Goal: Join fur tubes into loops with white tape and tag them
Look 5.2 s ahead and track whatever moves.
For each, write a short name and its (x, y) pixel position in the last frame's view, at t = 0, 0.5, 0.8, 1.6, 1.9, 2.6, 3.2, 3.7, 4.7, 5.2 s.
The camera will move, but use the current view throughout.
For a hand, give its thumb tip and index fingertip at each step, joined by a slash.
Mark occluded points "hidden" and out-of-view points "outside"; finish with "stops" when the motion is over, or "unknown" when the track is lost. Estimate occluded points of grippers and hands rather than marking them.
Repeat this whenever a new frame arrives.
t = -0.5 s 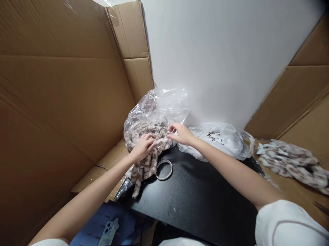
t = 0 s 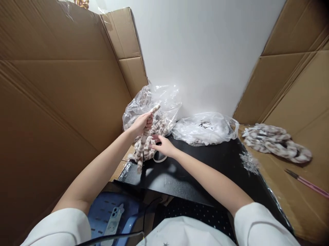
single spotted fur tube: (149, 123) (184, 136) (195, 140) (201, 140) (195, 139) (200, 143) (190, 149) (183, 146) (176, 136) (177, 133)
left hand: (154, 110)/(151, 118) (180, 149)/(181, 151) (188, 149)/(187, 156) (195, 149)/(196, 148) (193, 143)/(189, 151) (190, 149)/(184, 158) (193, 145)/(194, 152) (178, 128)/(181, 135) (178, 133)/(180, 138) (182, 133)/(182, 143)
right hand: (147, 147)/(149, 139) (196, 113)/(193, 116) (206, 116)/(204, 120) (210, 118)/(207, 121) (197, 131)/(194, 132) (220, 121)/(215, 123) (191, 133)/(189, 132) (176, 162)/(174, 162) (187, 154)/(185, 161) (185, 155)/(184, 162)

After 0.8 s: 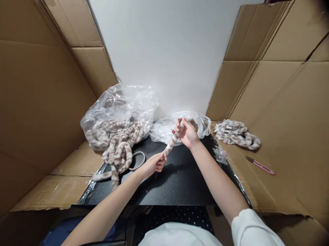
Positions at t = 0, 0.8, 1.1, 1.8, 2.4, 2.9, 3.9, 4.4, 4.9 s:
single spotted fur tube: (172, 142) (178, 141) (173, 141) (177, 144) (168, 151) (160, 149) (153, 139) (154, 136) (155, 136)
left hand: (166, 152)/(165, 159) (173, 151)/(175, 149) (170, 145)/(167, 153) (168, 152)/(162, 161) (171, 147)/(173, 154) (154, 131)/(157, 137) (155, 135)/(158, 141) (159, 136)/(159, 146) (160, 138)/(161, 148)
right hand: (181, 117)/(179, 120) (185, 118)/(183, 121) (174, 132)/(171, 134) (195, 120)/(191, 122) (168, 134)/(166, 134) (153, 168)/(152, 168) (165, 156)/(164, 164) (163, 158)/(163, 166) (164, 156)/(163, 162)

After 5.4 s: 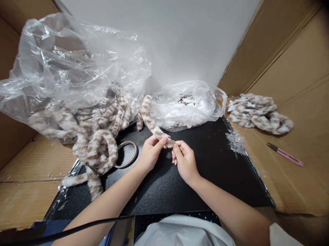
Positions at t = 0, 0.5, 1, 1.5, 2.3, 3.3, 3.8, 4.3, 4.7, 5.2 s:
single spotted fur tube: (148, 121) (140, 128) (138, 128) (136, 130) (133, 130) (131, 131) stops
left hand: (168, 138)/(168, 136) (173, 143)/(174, 145) (171, 142)/(173, 143) (172, 143)/(173, 144) (173, 143)/(173, 143) (172, 142)/(172, 143) (174, 144)/(174, 144) (169, 139)/(169, 141) (171, 141)/(172, 143) (174, 144)/(173, 145)
right hand: (173, 144)/(171, 150) (173, 146)/(173, 153) (174, 146)/(173, 147) stops

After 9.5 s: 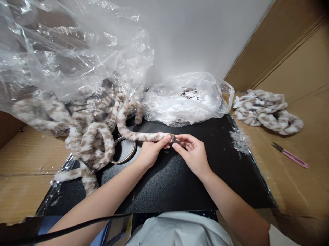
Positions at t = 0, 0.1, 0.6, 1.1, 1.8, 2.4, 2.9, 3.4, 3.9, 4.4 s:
single spotted fur tube: (124, 131) (124, 131) (124, 131) (125, 131) (125, 132) (125, 132) (127, 132) (126, 131) (125, 132) (139, 121)
left hand: (171, 137)/(170, 141) (170, 135)/(169, 139) (173, 139)/(172, 141) (176, 141)/(174, 143) (174, 139)/(172, 143) (174, 140)/(174, 143) (176, 143)/(175, 145) (174, 145)/(171, 150) (176, 143)/(167, 155) (147, 108)/(143, 127)
right hand: (174, 144)/(175, 139) (175, 144)/(176, 140) (177, 141)/(177, 143) (176, 142)/(176, 144) (174, 143)/(175, 143) (175, 143)/(175, 143) (175, 144)/(175, 145) (171, 151)/(171, 142) (171, 148)/(169, 144) (184, 154)/(183, 154)

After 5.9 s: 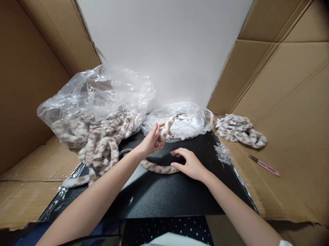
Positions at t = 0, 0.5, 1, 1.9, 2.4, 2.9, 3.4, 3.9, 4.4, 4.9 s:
single spotted fur tube: (145, 154) (153, 162) (153, 165) (153, 170) stops
left hand: (161, 120)/(170, 125) (175, 146)/(175, 150) (169, 150)/(168, 158) (168, 151)/(166, 159) (168, 151)/(165, 159) (170, 152)/(163, 161) (168, 150)/(165, 160) (169, 152)/(166, 161) (170, 151)/(168, 159) (167, 148)/(166, 157)
right hand: (172, 163)/(169, 154) (177, 136)/(177, 139) (168, 149)/(172, 151) (172, 150)/(172, 149) (169, 152)/(170, 150) (167, 155)/(165, 154) (172, 151)/(171, 151) (169, 153)/(170, 152) (167, 156)/(166, 152) (171, 151)/(171, 150)

